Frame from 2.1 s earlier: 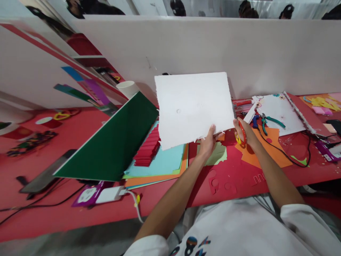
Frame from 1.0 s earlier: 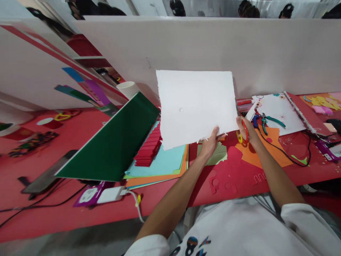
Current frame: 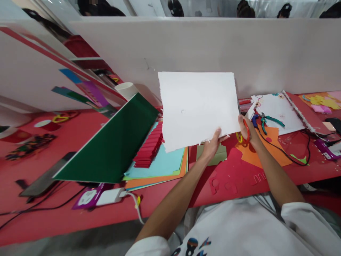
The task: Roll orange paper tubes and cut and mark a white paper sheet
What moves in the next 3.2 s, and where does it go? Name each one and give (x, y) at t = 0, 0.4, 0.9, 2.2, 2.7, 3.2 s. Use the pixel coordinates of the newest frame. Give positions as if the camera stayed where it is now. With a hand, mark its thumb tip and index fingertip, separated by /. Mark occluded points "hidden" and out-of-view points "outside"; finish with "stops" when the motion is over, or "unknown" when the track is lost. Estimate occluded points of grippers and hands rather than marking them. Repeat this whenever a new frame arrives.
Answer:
white sheet with ragged edges: (199, 109) (200, 109) (202, 109) (207, 114) (206, 113) (211, 110)
orange and yellow scissors: (244, 129) (245, 129) (246, 127) (250, 127) (251, 126) hidden
left hand: (220, 127)/(220, 125) (221, 127)/(222, 127) (221, 127)/(221, 126) (224, 129)/(225, 128) (227, 130)/(228, 132) (231, 134)/(233, 139)

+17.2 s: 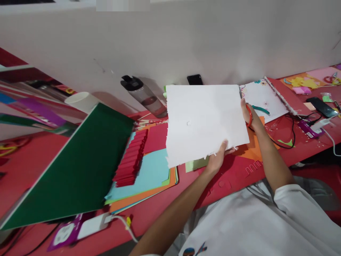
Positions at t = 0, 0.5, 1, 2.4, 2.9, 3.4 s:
white sheet with ragged edges: (207, 122) (207, 119) (210, 119) (198, 112) (208, 86) (212, 112)
orange and yellow scissors: hidden (250, 111) (252, 110) (244, 106) (254, 101) (256, 101)
left hand: (228, 139)/(231, 142) (228, 138)/(230, 140) (227, 139)/(230, 144) (218, 132)/(219, 134) (197, 124)/(196, 125) unknown

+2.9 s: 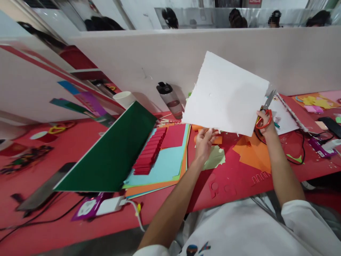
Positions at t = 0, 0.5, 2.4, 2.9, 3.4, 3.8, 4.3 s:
white sheet with ragged edges: (225, 97) (225, 120) (163, 113) (162, 113) (173, 112) (174, 111) (178, 113)
orange and yellow scissors: (265, 114) (268, 114) (225, 139) (227, 140) (224, 137) stops
right hand: (256, 112)/(258, 109) (260, 116)/(260, 112) (218, 135)/(220, 142) (219, 136)/(221, 142) (215, 135)/(220, 141) stops

